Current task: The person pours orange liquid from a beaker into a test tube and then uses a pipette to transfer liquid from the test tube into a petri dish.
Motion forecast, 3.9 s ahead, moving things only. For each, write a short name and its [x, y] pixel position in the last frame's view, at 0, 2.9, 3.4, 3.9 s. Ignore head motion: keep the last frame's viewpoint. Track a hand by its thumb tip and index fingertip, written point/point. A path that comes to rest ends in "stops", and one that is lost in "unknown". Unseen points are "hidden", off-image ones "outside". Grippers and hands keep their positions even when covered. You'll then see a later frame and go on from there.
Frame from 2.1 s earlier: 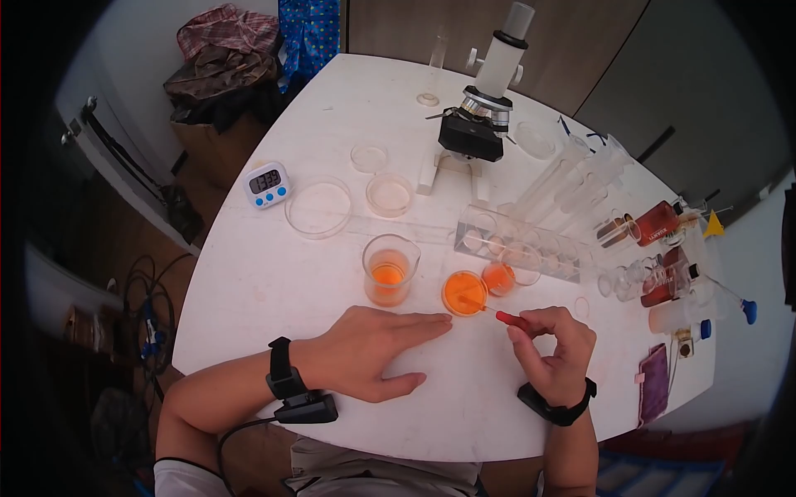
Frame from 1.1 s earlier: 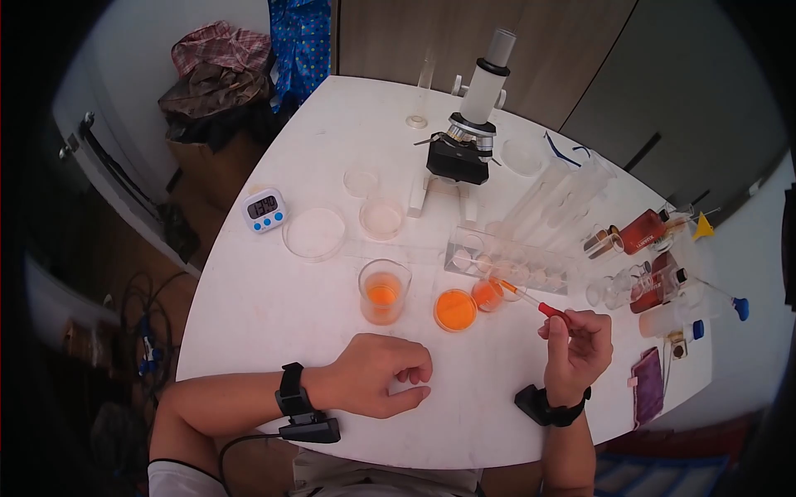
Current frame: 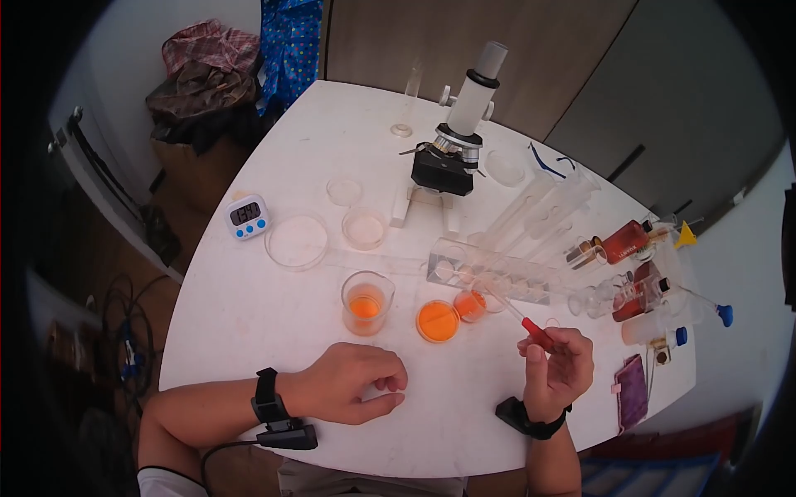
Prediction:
glass dropper pipette with red bulb: [519, 316] [470, 340] [469, 341] [463, 345]
right hand: [528, 344]/[546, 331] [486, 359]/[494, 360] [485, 359]/[493, 360] [478, 363]/[490, 360]

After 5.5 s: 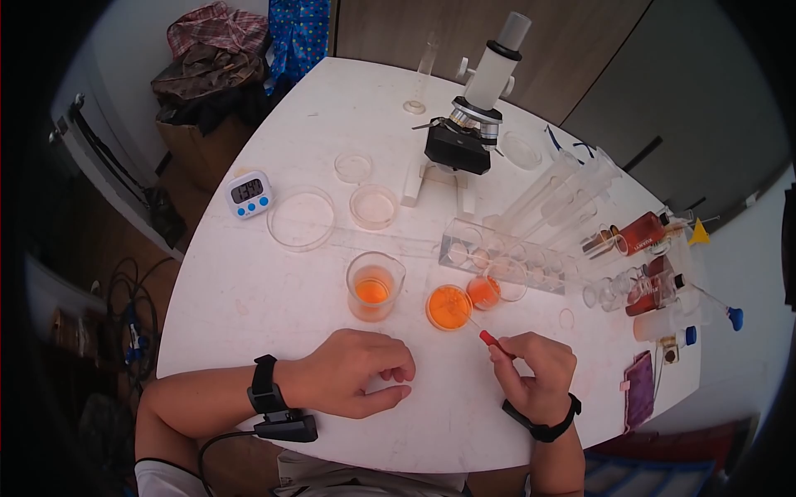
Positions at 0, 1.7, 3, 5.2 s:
glass dropper pipette with red bulb: [478, 329] [529, 315] [519, 329] [493, 331]
right hand: [496, 349]/[502, 347] [536, 338]/[557, 339] [531, 351]/[549, 354] [499, 356]/[519, 350]

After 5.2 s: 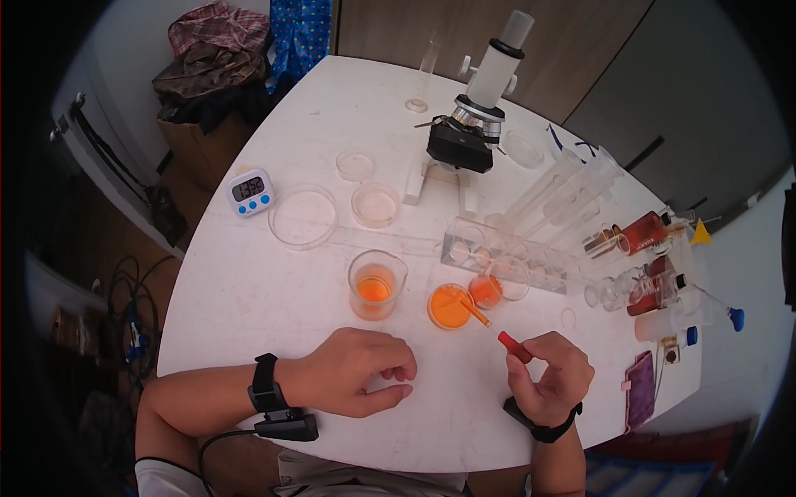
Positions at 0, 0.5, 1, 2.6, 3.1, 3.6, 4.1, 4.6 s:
glass dropper pipette with red bulb: [495, 331] [535, 312] [533, 312] [526, 317] [486, 331] [476, 331] stops
right hand: [501, 355]/[521, 349] [542, 339]/[564, 334] [543, 334]/[559, 336] [534, 340]/[554, 340] [503, 353]/[521, 344] [492, 351]/[504, 345] stops

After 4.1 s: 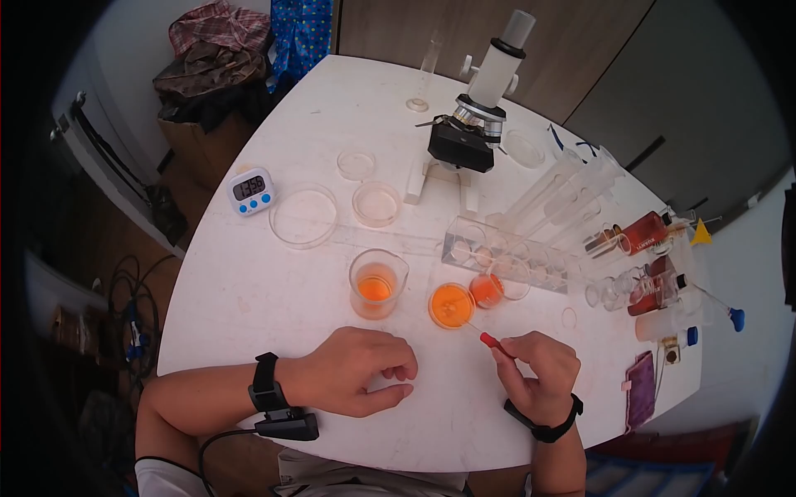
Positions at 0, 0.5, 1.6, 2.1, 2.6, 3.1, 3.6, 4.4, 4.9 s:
glass dropper pipette with red bulb: [478, 332] [478, 332] [535, 308] [534, 308] [535, 311] [526, 314] [539, 316] [479, 334] [477, 333]
right hand: [497, 351]/[506, 349] [494, 352]/[506, 347] [542, 333]/[564, 327] [548, 331]/[560, 331] [547, 333]/[560, 336] [539, 338]/[553, 343] [550, 339]/[563, 342] [498, 353]/[506, 351] [495, 352]/[501, 349]

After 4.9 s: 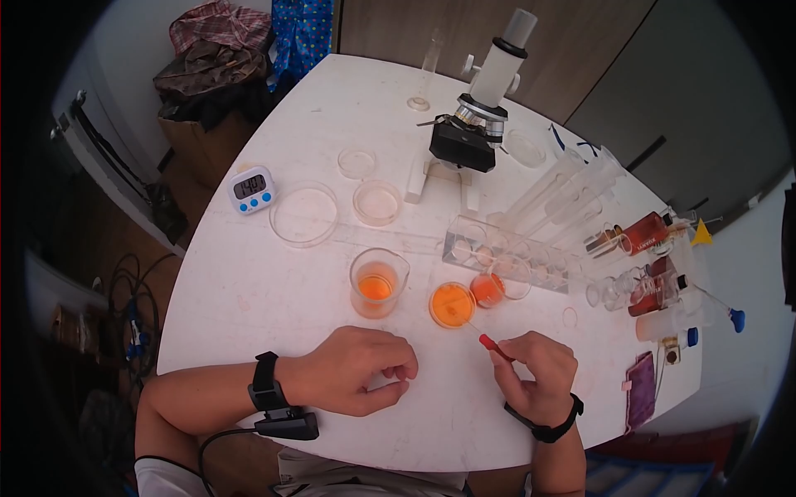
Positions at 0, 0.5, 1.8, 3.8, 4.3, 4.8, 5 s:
glass dropper pipette with red bulb: [478, 333] [476, 334] [531, 310] [539, 320] [483, 332] stops
right hand: [496, 352]/[502, 349] [492, 356]/[500, 349] [542, 334]/[563, 327] [546, 342]/[564, 344] [499, 352]/[508, 352] [497, 351]/[504, 349] [497, 351]/[502, 350]

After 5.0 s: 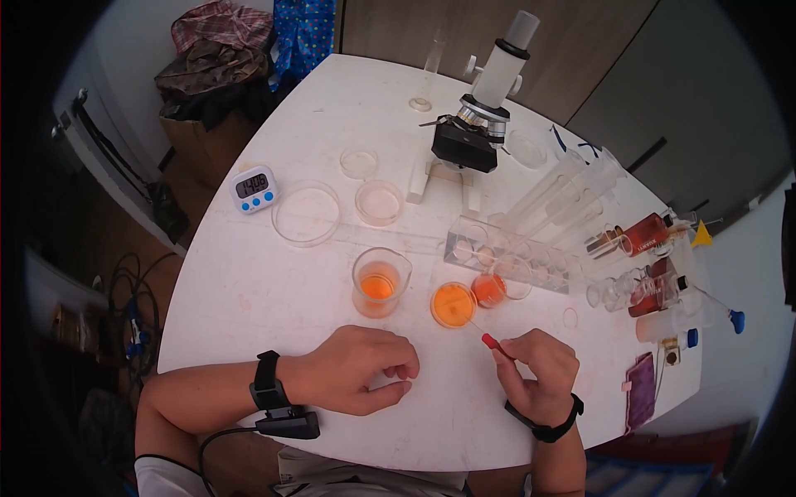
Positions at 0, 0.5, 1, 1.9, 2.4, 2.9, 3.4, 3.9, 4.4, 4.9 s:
glass dropper pipette with red bulb: [479, 332] [479, 332] [524, 321] [541, 309] [533, 315] [530, 314] [537, 312] [498, 327] [484, 327] [483, 326]
right hand: [498, 351]/[503, 349] [493, 354]/[502, 348] [527, 349]/[552, 342] [548, 332]/[562, 333] [543, 338]/[559, 342] [542, 337]/[556, 342] [548, 335]/[560, 337] [513, 349]/[526, 353] [503, 346]/[509, 343] [500, 347]/[507, 343]

